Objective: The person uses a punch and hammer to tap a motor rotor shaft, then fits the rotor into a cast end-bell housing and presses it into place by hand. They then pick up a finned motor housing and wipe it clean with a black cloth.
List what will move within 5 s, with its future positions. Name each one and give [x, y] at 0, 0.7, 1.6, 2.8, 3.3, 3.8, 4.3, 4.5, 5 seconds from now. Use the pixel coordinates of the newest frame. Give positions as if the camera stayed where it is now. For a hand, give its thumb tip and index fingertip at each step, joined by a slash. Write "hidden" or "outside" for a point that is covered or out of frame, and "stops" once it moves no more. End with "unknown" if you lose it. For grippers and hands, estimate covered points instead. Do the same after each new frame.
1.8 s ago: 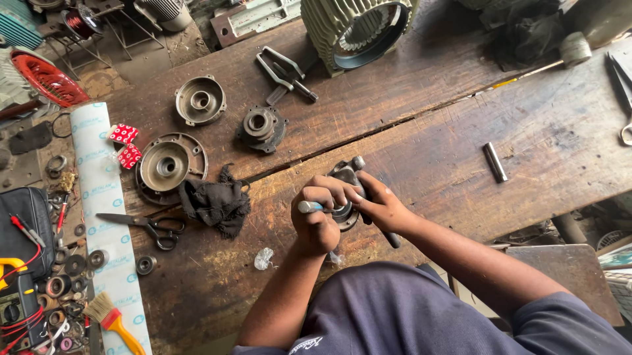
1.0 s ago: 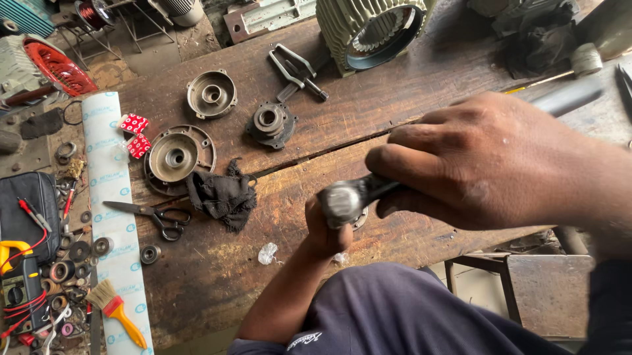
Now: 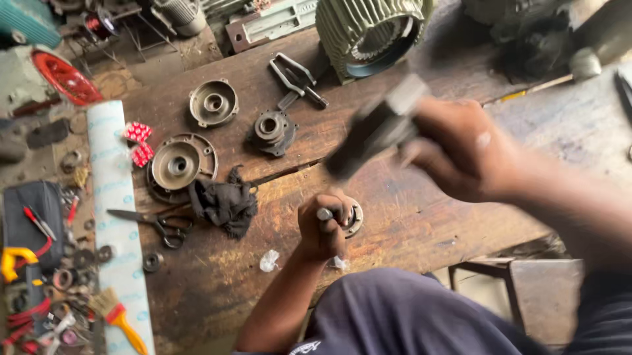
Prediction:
ball-peen hammer: [425, 128] [367, 208] [367, 216] [400, 125] [454, 100] [459, 110] [444, 107] [388, 191] [369, 202]
blue steel punch: [326, 214] [304, 187] [322, 196] [332, 185] [345, 192] [348, 197] [343, 195] [339, 204] [309, 207]
motor rotor with shaft and bearings: [347, 217] [336, 208] [337, 221] [362, 214] [362, 214] [362, 214] [362, 214] [362, 214] [353, 212]
left hand: [330, 225]/[340, 213] [301, 196]/[323, 181] [317, 205]/[334, 200] [334, 193]/[346, 192] [347, 202]/[358, 193] [354, 209]/[362, 203] [350, 206]/[362, 199] [338, 217]/[350, 207] [293, 223]/[313, 208]
right hand: [400, 158]/[405, 142] [347, 207]/[345, 188] [345, 220]/[344, 192] [386, 139]/[372, 117] [399, 160]/[406, 126] [402, 165]/[405, 132] [424, 121]/[416, 109] [369, 181]/[356, 163] [348, 207]/[341, 186]

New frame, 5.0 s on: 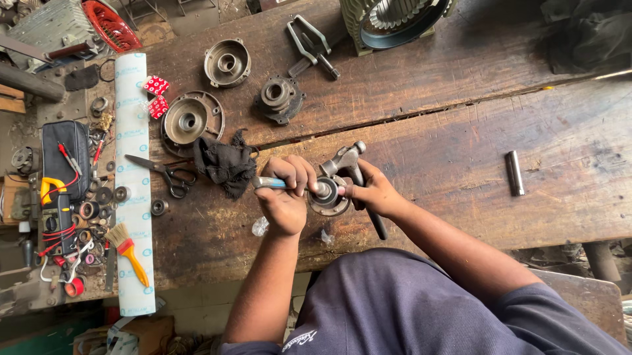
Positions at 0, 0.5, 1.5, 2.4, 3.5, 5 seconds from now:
ball-peen hammer: [362, 189] [367, 182] [366, 203] [364, 207] [376, 193] [376, 185]
blue steel punch: [281, 183] [283, 176] [271, 216] [264, 230] [304, 205] [310, 196]
motor rotor with shaft and bearings: [329, 195] [326, 181] [332, 206] [330, 210] [351, 191] [351, 195]
left hand: [257, 196]/[290, 186] [268, 187]/[296, 174] [245, 236]/[287, 212] [236, 251]/[284, 227] [288, 209]/[324, 204] [301, 206]/[327, 197]
right hand: [339, 191]/[338, 169] [344, 177]/[343, 160] [348, 215]/[350, 193] [347, 220]/[346, 197] [374, 190]/[362, 173] [359, 187]/[361, 167]

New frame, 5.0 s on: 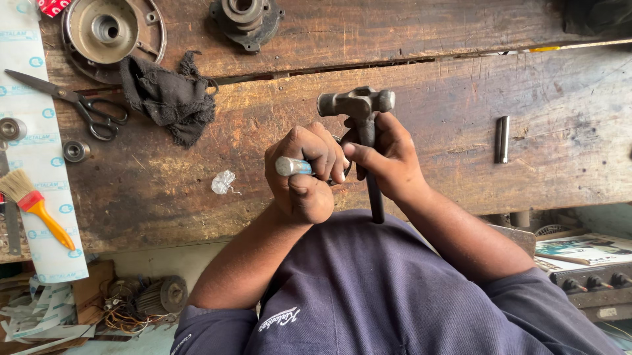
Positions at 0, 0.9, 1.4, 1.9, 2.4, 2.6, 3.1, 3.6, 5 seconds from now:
ball-peen hammer: [368, 148] [363, 154] [364, 152] [354, 159] [345, 161] [347, 158] [515, 40] outside [307, 101]
blue steel punch: [304, 169] [303, 172] [300, 171] [275, 163] [280, 169] [283, 164] [276, 138] [288, 134] [197, 18]
motor rotor with shaft and bearings: [343, 161] [338, 164] [334, 162] [309, 158] [308, 154] [311, 152] [324, 154] [324, 154] [270, 104]
left hand: [299, 189]/[321, 167] [295, 197]/[315, 171] [290, 194]/[313, 168] [255, 184]/[276, 143] [257, 187]/[275, 148] [270, 180]/[286, 148] [285, 149]/[303, 126] [293, 144]/[308, 126] outside/[198, 15]
right hand: [350, 149]/[352, 123] [344, 171]/[343, 115] [347, 169]/[344, 112] [321, 179]/[326, 119] [312, 181]/[320, 133] [325, 161]/[324, 118] [379, 124]/[367, 50] [333, 121]/[321, 50] [267, 98]/[280, 64]

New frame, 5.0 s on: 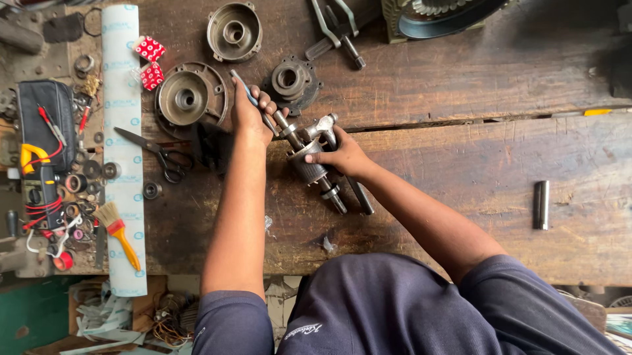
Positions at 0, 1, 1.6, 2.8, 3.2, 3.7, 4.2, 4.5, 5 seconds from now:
ball-peen hammer: [342, 163] [459, 188] stops
blue steel punch: [254, 102] [248, 154] [223, 186] [211, 192] stops
motor rotor with shaft and bearings: [309, 163] [317, 208] [355, 193] [380, 200] [383, 195] [378, 188] [384, 182] [393, 172] [401, 168]
crumpled clear plastic wrapper: [268, 224] [268, 224] [268, 224] [247, 218] [238, 218] [226, 217] [230, 206] [206, 189] [183, 148]
left hand: [231, 75]/[256, 94] [224, 139]/[255, 156] [230, 185]/[226, 191] [256, 223]/[227, 209] [250, 221]/[246, 219] [233, 209]/[216, 203] [235, 207]/[227, 200] [207, 189]/[201, 181] [189, 147]/[178, 136]
right hand: [307, 159]/[321, 126] [419, 177]/[427, 160] [350, 215]/[355, 163] [370, 211]/[385, 184] [371, 205]/[391, 182] [365, 204]/[388, 168] [374, 194]/[398, 161] [379, 186]/[406, 154] [382, 191]/[417, 148]

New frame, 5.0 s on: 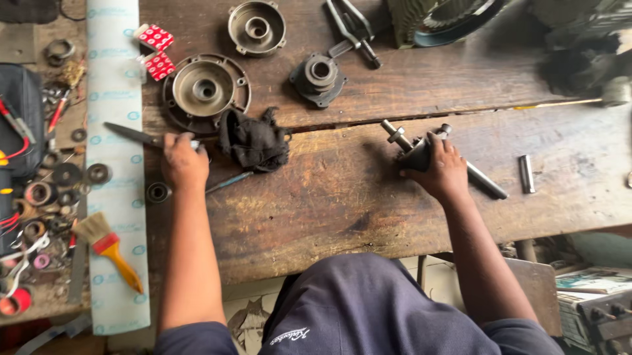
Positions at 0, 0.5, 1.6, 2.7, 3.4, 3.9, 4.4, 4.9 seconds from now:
motor rotor with shaft and bearings: [419, 154] [409, 165] [365, 156] [375, 201] [352, 175] [380, 199] [387, 204] [372, 198]
crumpled clear plastic wrapper: [196, 145] [187, 167] [201, 179] stops
left hand: [203, 143]/[191, 131] [203, 164]/[172, 146] [330, 191]/[324, 189] [362, 253]/[358, 257] [314, 214]/[307, 202] [335, 241]/[337, 233] [346, 244]/[345, 234] [329, 235]/[325, 222]
right hand: [404, 176]/[432, 135] [403, 188]/[415, 144] [411, 140]/[422, 127] [389, 143]/[389, 145] [394, 140]/[392, 142] [420, 163]/[411, 157] [428, 171]/[420, 164] [417, 170]/[411, 162]

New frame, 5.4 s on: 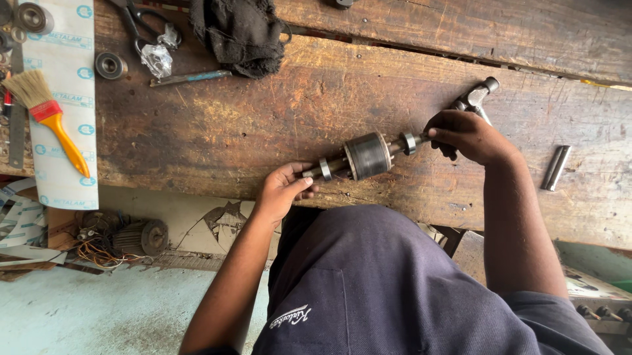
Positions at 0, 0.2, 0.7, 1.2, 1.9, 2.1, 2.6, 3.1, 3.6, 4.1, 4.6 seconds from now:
motor rotor with shaft and bearings: [367, 156] [368, 163] [346, 141] [350, 166] [346, 151] [346, 149] [346, 144] [350, 147] [346, 141] stops
left hand: [308, 179]/[310, 169] [310, 180]/[312, 174] [289, 159]/[287, 149] [296, 180]/[298, 174] [288, 171]/[290, 168] [287, 164]/[288, 160] [287, 152]/[287, 146] [319, 202]/[309, 193] [226, 56]/[213, 49] outside outside
right hand: [429, 132]/[429, 134] [430, 142]/[428, 140] [415, 135]/[414, 123] [422, 150]/[414, 138] [414, 137]/[408, 123] [413, 140]/[409, 126] [413, 145]/[409, 130] [389, 109]/[394, 78] [363, 146]/[377, 109] [345, 161]/[368, 123] [339, 160]/[383, 131]

